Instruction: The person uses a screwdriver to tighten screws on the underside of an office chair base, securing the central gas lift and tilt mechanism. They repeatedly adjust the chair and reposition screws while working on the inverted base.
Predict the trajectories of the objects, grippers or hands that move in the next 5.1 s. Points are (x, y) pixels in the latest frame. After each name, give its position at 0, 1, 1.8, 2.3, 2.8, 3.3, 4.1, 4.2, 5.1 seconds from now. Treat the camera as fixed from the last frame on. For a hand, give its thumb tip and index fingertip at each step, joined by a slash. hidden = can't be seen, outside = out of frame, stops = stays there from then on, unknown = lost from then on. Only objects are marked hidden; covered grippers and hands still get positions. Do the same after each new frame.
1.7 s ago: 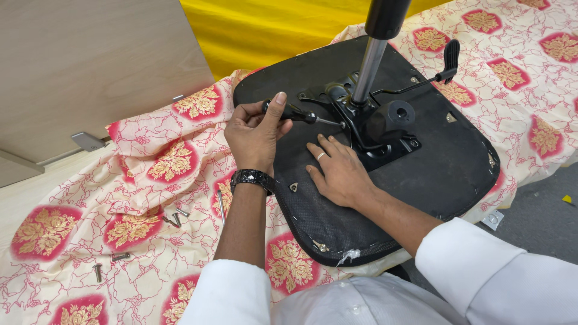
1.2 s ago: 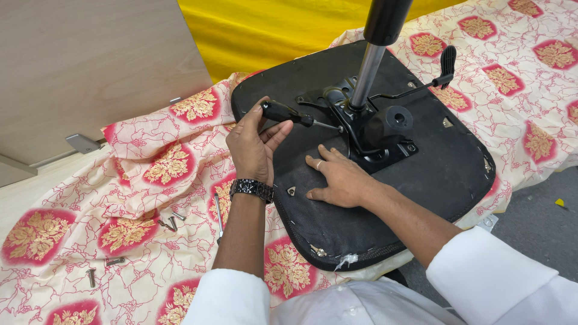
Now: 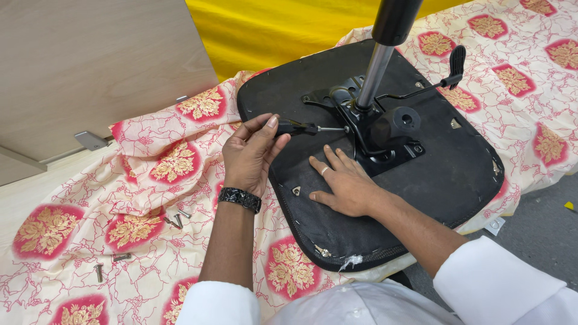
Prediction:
left hand: (272, 122)/(272, 117) (281, 107)/(272, 128) (286, 126)/(269, 119) (286, 132)/(270, 119) (289, 144)/(269, 122) (292, 135)/(271, 120) (281, 119)/(264, 136) (288, 124)/(269, 110) (284, 126)/(269, 122)
right hand: (311, 198)/(313, 157) (313, 184)/(318, 150) (324, 123)/(315, 131) (328, 122)/(322, 130) (332, 123)/(327, 130) stops

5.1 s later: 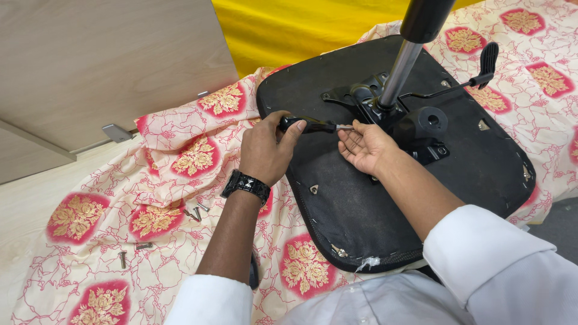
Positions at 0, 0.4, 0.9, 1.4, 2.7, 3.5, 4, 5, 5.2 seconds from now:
black-handled screwdriver: (319, 125) (317, 119) (317, 125) (322, 132) (339, 124) (331, 121) (326, 124) (329, 120) (332, 118)
left hand: (303, 124)/(287, 120) (300, 118)/(276, 92) (296, 109)/(286, 144) (307, 113)/(297, 132) (337, 118)/(298, 116) (322, 104)/(294, 129) (315, 116)/(298, 114) (317, 93)/(296, 127) (315, 93)/(293, 98)

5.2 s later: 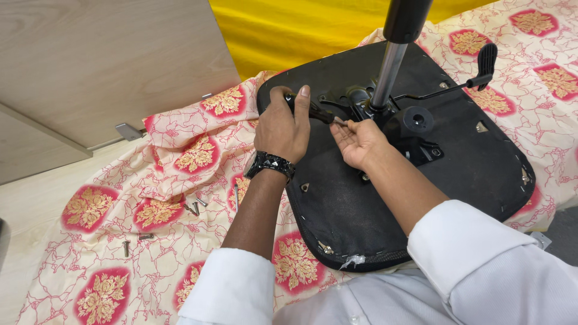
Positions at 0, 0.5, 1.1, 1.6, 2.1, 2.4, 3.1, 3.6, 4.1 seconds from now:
black-handled screwdriver: (322, 114) (318, 115) (315, 114) (316, 117) (317, 118) (315, 121) (316, 122) stops
left hand: (304, 89)/(287, 95) (307, 92)/(291, 109) (293, 100)/(285, 92) (298, 93)/(281, 111) (294, 111)/(285, 98) (295, 108)/(280, 106) (302, 110)/(289, 134) (299, 97)/(291, 101) (308, 112)/(295, 97)

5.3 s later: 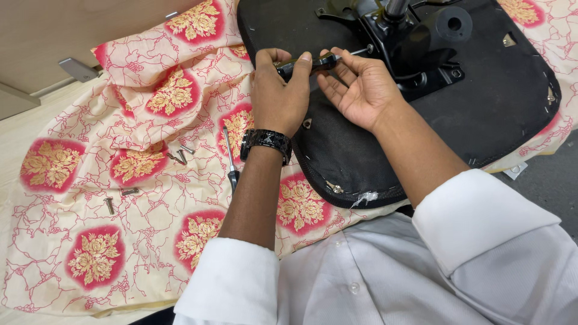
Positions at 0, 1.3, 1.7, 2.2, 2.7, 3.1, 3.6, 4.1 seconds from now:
black-handled screwdriver: (321, 62) (326, 84) (332, 86) (324, 76) (324, 61) (322, 66) (322, 59) (317, 60)
left hand: (308, 51)/(284, 53) (297, 79)/(302, 104) (325, 91)/(312, 79) (313, 63)/(304, 79) (312, 59)/(302, 55) (303, 37)/(287, 53) (313, 66)/(288, 49) (290, 56)/(283, 55)
right hand: (346, 49)/(334, 52) (349, 58)/(346, 55) (358, 57)/(357, 63) (353, 52)/(349, 56) (364, 50)/(352, 57) (357, 52)/(348, 55) (352, 48)/(345, 51) (351, 44)/(348, 53)

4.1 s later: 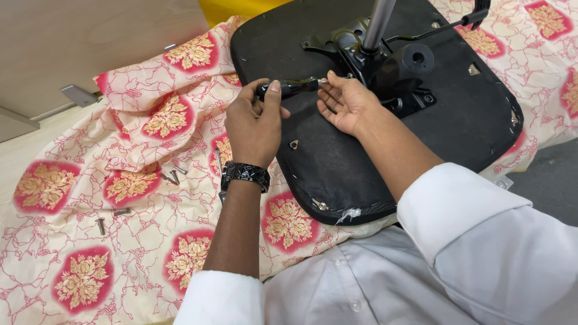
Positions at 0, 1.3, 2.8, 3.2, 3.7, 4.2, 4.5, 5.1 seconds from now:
black-handled screwdriver: (301, 86) (299, 82) (291, 168) (232, 189) (235, 182) stops
left hand: (276, 82)/(270, 81) (272, 63)/(271, 82) (316, 195)/(298, 198) (242, 197)/(236, 209) (235, 191)/(206, 193) (235, 164)/(211, 155) (251, 121)/(267, 146) (223, 179)/(226, 194)
right hand: (332, 72)/(330, 80) (333, 71)/(329, 77) (282, 144)/(272, 143) (242, 167)/(241, 157) (248, 189)/(248, 182) (228, 215)/(244, 195) (224, 230)/(241, 209) (229, 237)/(235, 200)

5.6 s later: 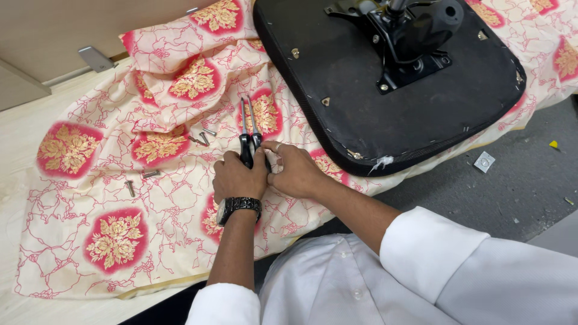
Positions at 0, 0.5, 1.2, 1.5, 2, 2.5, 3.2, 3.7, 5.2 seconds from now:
left hand: (262, 152)/(237, 160) (389, 92)/(374, 92) (536, 94)/(515, 96) (551, 70)/(533, 71) (561, 43)/(542, 45) (555, 29)/(535, 36) outside/(551, 25) outside (282, 158)/(250, 161)
right hand: (272, 179)/(267, 144) (393, 132)/(376, 120) (531, 91)/(525, 83) (516, 95)/(519, 78) (522, 99)/(513, 90) (544, 84)/(528, 80) (492, 96)/(488, 100) (508, 76)/(492, 79) (437, 72)/(440, 41)

